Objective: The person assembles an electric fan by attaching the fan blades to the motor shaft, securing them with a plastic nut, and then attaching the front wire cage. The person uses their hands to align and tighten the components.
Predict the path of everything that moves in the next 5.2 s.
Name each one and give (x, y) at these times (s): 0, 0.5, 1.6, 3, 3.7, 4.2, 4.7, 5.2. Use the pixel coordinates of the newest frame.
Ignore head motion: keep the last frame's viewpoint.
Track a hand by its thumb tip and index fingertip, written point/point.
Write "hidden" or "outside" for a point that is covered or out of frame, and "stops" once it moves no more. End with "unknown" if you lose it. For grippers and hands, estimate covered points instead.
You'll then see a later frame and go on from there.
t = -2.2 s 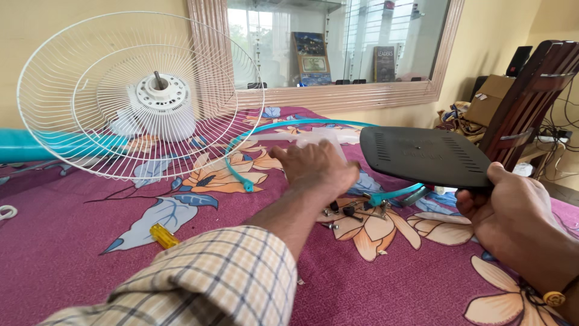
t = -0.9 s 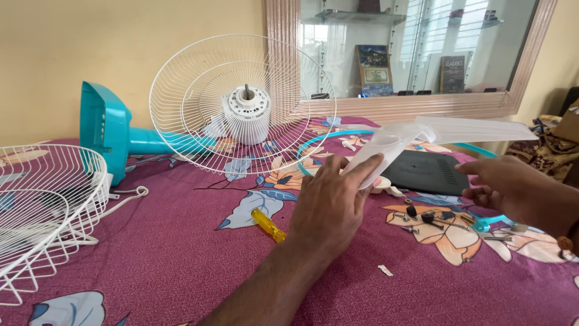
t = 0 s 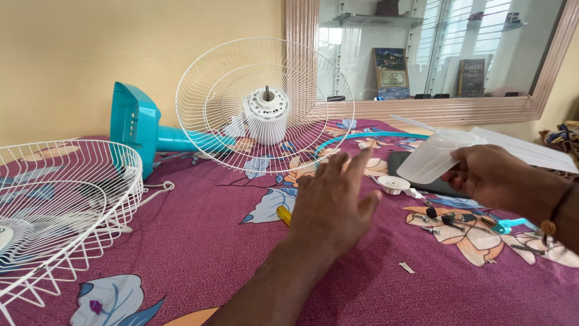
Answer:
translucent three-blade fan rotor: (455, 141) (453, 156) (450, 167) stops
yellow-handled screwdriver: (286, 216) (286, 216) (294, 220) (449, 214) hidden hidden hidden hidden
teal fan body with white motor and rear wire guard: (268, 107) (268, 107) (268, 107) (268, 107) (268, 107) (279, 107) (296, 117) (285, 121)
left hand: (381, 194)/(366, 144) (312, 181)/(299, 164) (147, 199)/(140, 195) (280, 178)/(264, 167) (254, 173)/(224, 160) (227, 153)/(193, 165) (178, 128)/(194, 134) (157, 150)/(156, 162)
right hand: (454, 153)/(444, 164) (459, 159)/(460, 169) (290, 228)/(290, 209) (392, 166)/(400, 163) (336, 150)/(334, 156) (338, 140)/(334, 144) (401, 172)/(388, 159) (403, 213)/(385, 184)

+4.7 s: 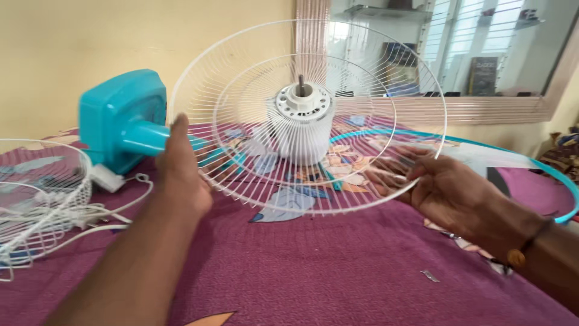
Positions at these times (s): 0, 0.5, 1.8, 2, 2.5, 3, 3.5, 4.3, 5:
teal fan body with white motor and rear wire guard: (302, 106) (292, 108) (290, 113) (291, 112) (293, 119) (306, 114) (308, 116) (304, 116) (304, 111)
left hand: (178, 112)/(194, 120) (156, 135)/(153, 149) (281, 133)/(252, 103) (279, 139)/(252, 106) (292, 123)/(257, 80) (312, 120)/(297, 80) (313, 121)/(304, 90) (305, 106)/(298, 107) (307, 112)/(291, 78)
right hand: (413, 166)/(399, 153) (417, 209)/(397, 178) (410, 185)/(396, 194) (413, 180)/(428, 169) (366, 180)/(379, 139) (369, 177)/(377, 140) (377, 177)/(380, 150) (366, 177)/(370, 143) (421, 155)/(421, 134)

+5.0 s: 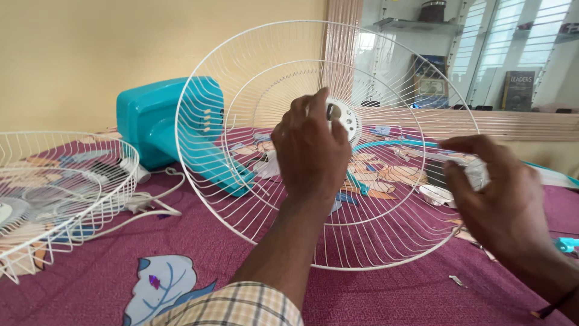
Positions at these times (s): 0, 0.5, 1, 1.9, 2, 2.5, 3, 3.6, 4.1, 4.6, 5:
translucent three-blade fan rotor: (484, 172) (484, 172) (484, 172) (549, 106) (556, 90) (478, 48) (328, 80) (321, 104) (336, 97) (343, 92) (348, 85)
teal fan body with white motor and rear wire guard: (332, 123) (320, 130) (321, 127) (314, 119) (315, 120) (320, 127) stops
left hand: (336, 124)/(322, 93) (345, 114)/(327, 83) (339, 117)/(326, 90) (345, 105)/(331, 79) (352, 100)/(335, 75) (351, 68)/(320, 52) (276, 73)/(214, 77) (304, 105)/(286, 79) (315, 98)/(303, 67) (255, 108)/(236, 96) (318, 132)/(318, 108)
right hand: (445, 167)/(445, 147) (507, 186)/(532, 176) (485, 194)/(501, 201) (558, 165)/(546, 156) (562, 161)/(553, 149) (511, 142)/(489, 130) (412, 152)/(396, 142) (403, 133)/(399, 115) (361, 124)/(348, 136) (362, 123)/(353, 143) (371, 119)/(360, 139)

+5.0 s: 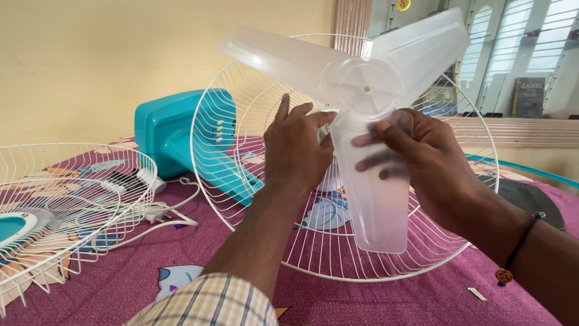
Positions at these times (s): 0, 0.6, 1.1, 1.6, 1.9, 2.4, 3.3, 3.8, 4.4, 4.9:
translucent three-blade fan rotor: (366, 90) (364, 95) (351, 108) (351, 112) (350, 113) (353, 111) (361, 113) stops
teal fan body with white motor and rear wire guard: (335, 132) (337, 130) (333, 134) (337, 135) (337, 134) (347, 132) stops
left hand: (333, 135)/(333, 112) (331, 130)/(336, 119) (331, 149)/(329, 120) (320, 160)/(323, 123) (320, 153)/(322, 128) (299, 118)/(298, 126) (362, 99)/(343, 85) (362, 107)/(345, 91) (350, 98)/(353, 86) (359, 104)/(351, 93)
right hand: (386, 123)/(375, 142) (385, 124)/(375, 140) (373, 133)/(365, 152) (372, 137)/(364, 154) (373, 136)/(365, 155) (374, 139)/(373, 158) (380, 141)/(377, 162) (381, 142)/(375, 165) (382, 143)/(377, 168) (381, 146)/(384, 172)

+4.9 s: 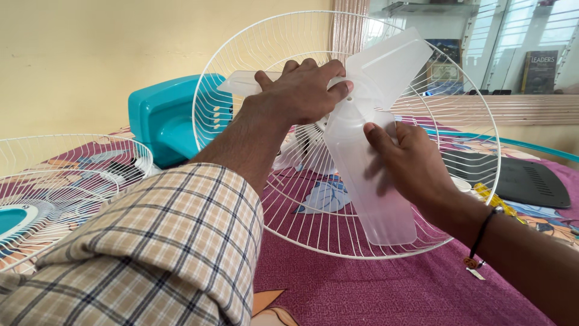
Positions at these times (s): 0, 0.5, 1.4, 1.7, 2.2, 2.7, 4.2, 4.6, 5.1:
translucent three-blade fan rotor: (349, 99) (345, 98) (347, 98) (347, 98) (345, 99) (336, 98) (343, 97) (341, 99) (336, 101)
left hand: (346, 85)/(339, 75) (346, 86)/(344, 74) (339, 97)/(247, 71) (339, 98)/(252, 57) (337, 100)/(254, 53) (323, 88)/(274, 60) (334, 107)/(301, 66) (333, 103)/(267, 65) (326, 113)/(245, 80)
right hand: (369, 127)/(374, 155) (366, 134)/(371, 134) (369, 126)/(379, 139) (362, 131)/(374, 150) (405, 90)/(420, 63) (354, 119)/(386, 97) (351, 136)/(371, 147) (350, 141)/(366, 147) (384, 127)/(375, 140)

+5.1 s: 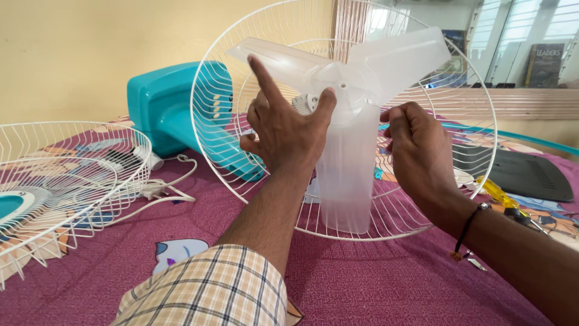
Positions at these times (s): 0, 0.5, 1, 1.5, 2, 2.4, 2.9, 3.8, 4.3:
translucent three-blade fan rotor: (344, 87) (343, 84) (361, 84) (363, 82) (362, 82) (361, 76) (355, 74) stops
left hand: (333, 99)/(249, 63) (310, 96)/(316, 97) (338, 112)/(337, 99) (337, 105)/(336, 80) (346, 112)/(339, 92) (333, 104)/(336, 92) (317, 109)/(331, 96) (315, 113)/(330, 88) (351, 76)/(328, 94)
right hand: (393, 114)/(382, 128) (387, 109)/(392, 112) (402, 89)/(387, 106) (399, 90)/(386, 108) (391, 85)/(395, 108) (375, 105)/(390, 88) (367, 103)/(381, 73) (361, 102)/(381, 73) (353, 107)/(376, 77)

